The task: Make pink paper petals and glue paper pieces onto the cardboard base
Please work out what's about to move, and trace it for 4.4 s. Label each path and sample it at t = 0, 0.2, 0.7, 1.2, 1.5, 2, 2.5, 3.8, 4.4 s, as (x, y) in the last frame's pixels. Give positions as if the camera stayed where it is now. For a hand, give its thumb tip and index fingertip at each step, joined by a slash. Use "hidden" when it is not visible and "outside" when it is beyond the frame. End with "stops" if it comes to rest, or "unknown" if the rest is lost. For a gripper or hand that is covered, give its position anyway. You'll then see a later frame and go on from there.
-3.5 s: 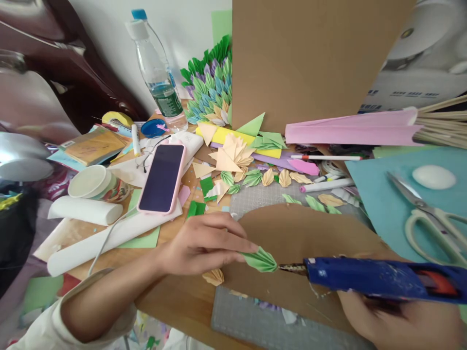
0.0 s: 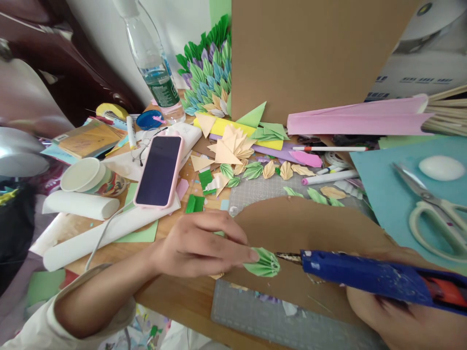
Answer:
blue hot glue gun: hidden hidden hidden (367, 243) (348, 234) (346, 231) (345, 232) (344, 230) (356, 230)
green pleated paper leaf: (264, 262) (264, 262) (262, 257) (239, 229) (214, 237) stops
left hand: (238, 263)/(264, 266) (239, 264)/(268, 266) (240, 259)/(264, 258) (228, 229)/(234, 224) (218, 236)/(214, 243) (221, 240)/(214, 251) (218, 239)/(209, 253) (214, 283)/(233, 266) (202, 302)/(228, 267)

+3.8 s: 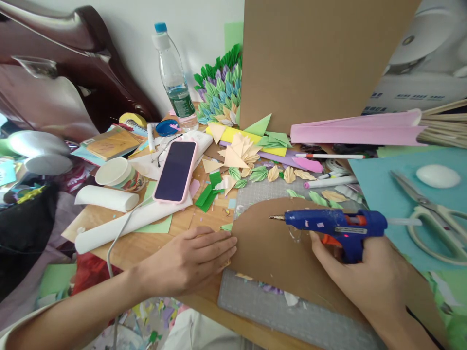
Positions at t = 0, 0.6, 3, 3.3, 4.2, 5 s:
blue hot glue gun: (341, 227) (352, 226) outside outside stops
stack of pink paper petals: (308, 164) (308, 164) (319, 161) (325, 160) (290, 224) (277, 239)
left hand: (223, 266)/(240, 253) (212, 283)/(235, 253) (320, 163)/(317, 158) (331, 162)/(315, 178) (288, 231)/(293, 223) (279, 227)/(281, 226)
right hand: (313, 231)/(340, 242) (320, 230)/(346, 241) outside (393, 207)/(386, 200) (313, 232)/(304, 236) (298, 260)/(285, 253)

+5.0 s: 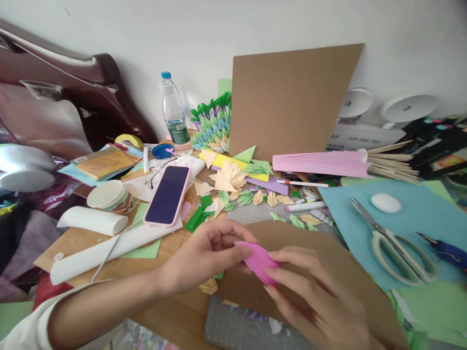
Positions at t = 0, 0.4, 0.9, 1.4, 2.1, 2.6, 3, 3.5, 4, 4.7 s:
stack of pink paper petals: (259, 262) (270, 259) (275, 270) (268, 270) (269, 265) (268, 260) (266, 248) (255, 198) (246, 197) (246, 197)
left hand: (260, 251)/(262, 250) (268, 254)/(271, 251) (266, 270)/(267, 262) (262, 256)/(266, 263) (261, 256)/(265, 257) (265, 256)/(265, 253) (265, 244)/(263, 240) (247, 193)/(252, 187) (235, 184)/(239, 173) (238, 130)/(234, 128)
right hand: (279, 282)/(266, 275) (291, 271)/(283, 276) (293, 275)/(295, 274) (287, 273)/(285, 279) (281, 265)/(288, 283) (275, 265)/(282, 276) (281, 256)/(280, 263) (293, 247)/(290, 252) (287, 246)/(284, 253) (286, 242)/(286, 253)

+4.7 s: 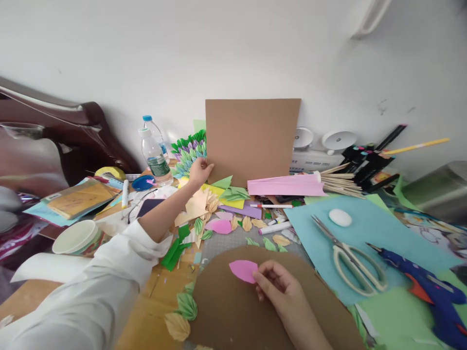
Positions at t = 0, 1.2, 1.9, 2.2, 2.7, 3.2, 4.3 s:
single pink paper petal: (244, 270) (249, 274) (228, 301) (228, 314) (233, 325) (232, 339) (236, 319)
square brown cardboard sheet: (250, 143) (283, 146) stops
left hand: (214, 163)/(211, 160) (254, 258)/(249, 255) (234, 288)/(233, 290) (235, 294)/(234, 299) (237, 322)/(229, 345) (236, 331)/outside (233, 311)/(239, 337)
right hand: (254, 271)/(258, 281) (254, 273)/(257, 283) (246, 305)/(240, 308) (246, 324)/(241, 317) (242, 322)/(246, 331) (239, 324)/(241, 338) (249, 321)/(250, 318)

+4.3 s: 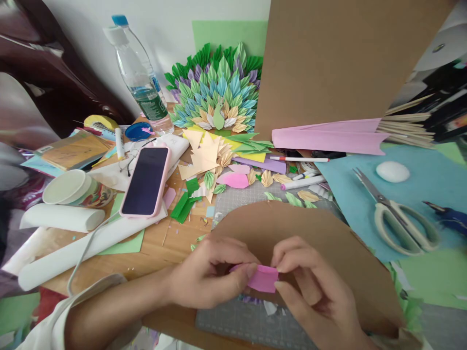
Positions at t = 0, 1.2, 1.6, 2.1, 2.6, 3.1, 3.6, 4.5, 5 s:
single pink paper petal: (260, 277) (256, 279) (254, 283) (260, 265) (265, 263) (264, 266) (259, 262) (259, 278) (257, 270)
left hand: (256, 269)/(262, 292) (262, 279)/(266, 298) (260, 281)/(268, 299) (270, 266)/(271, 302) (270, 291)/(282, 291) (269, 276)/(280, 289) (265, 269)/(272, 296) (266, 287)/(273, 290) (270, 279)/(272, 281)
right hand: (276, 279)/(279, 279) (272, 270)/(277, 276) (270, 277)/(271, 283) (286, 271)/(274, 278) (285, 268)/(277, 273) (285, 269)/(298, 279) (280, 269)/(268, 271) (278, 275)/(275, 287) (284, 278)/(264, 270)

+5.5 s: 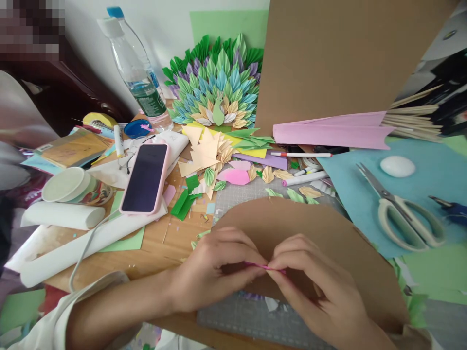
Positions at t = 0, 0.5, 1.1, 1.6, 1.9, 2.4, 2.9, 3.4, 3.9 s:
single pink paper petal: (264, 267) (264, 262) (263, 265) (265, 267) (261, 259) (258, 269) (259, 266) (258, 266) (275, 277)
left hand: (264, 270)/(272, 270) (265, 271)/(274, 258) (269, 272)/(280, 271) (268, 275)/(279, 277) (265, 269)/(268, 274) (268, 282)/(273, 256) (268, 270)/(271, 277) (266, 273)/(271, 282) (268, 278)/(276, 281)
right hand: (279, 266)/(272, 275) (283, 263)/(277, 270) (282, 265)/(274, 271) (282, 268)/(295, 277) (287, 264)/(277, 270) (286, 266)/(275, 269) (281, 268)/(271, 275) (285, 277)/(265, 280) (282, 272)/(277, 274)

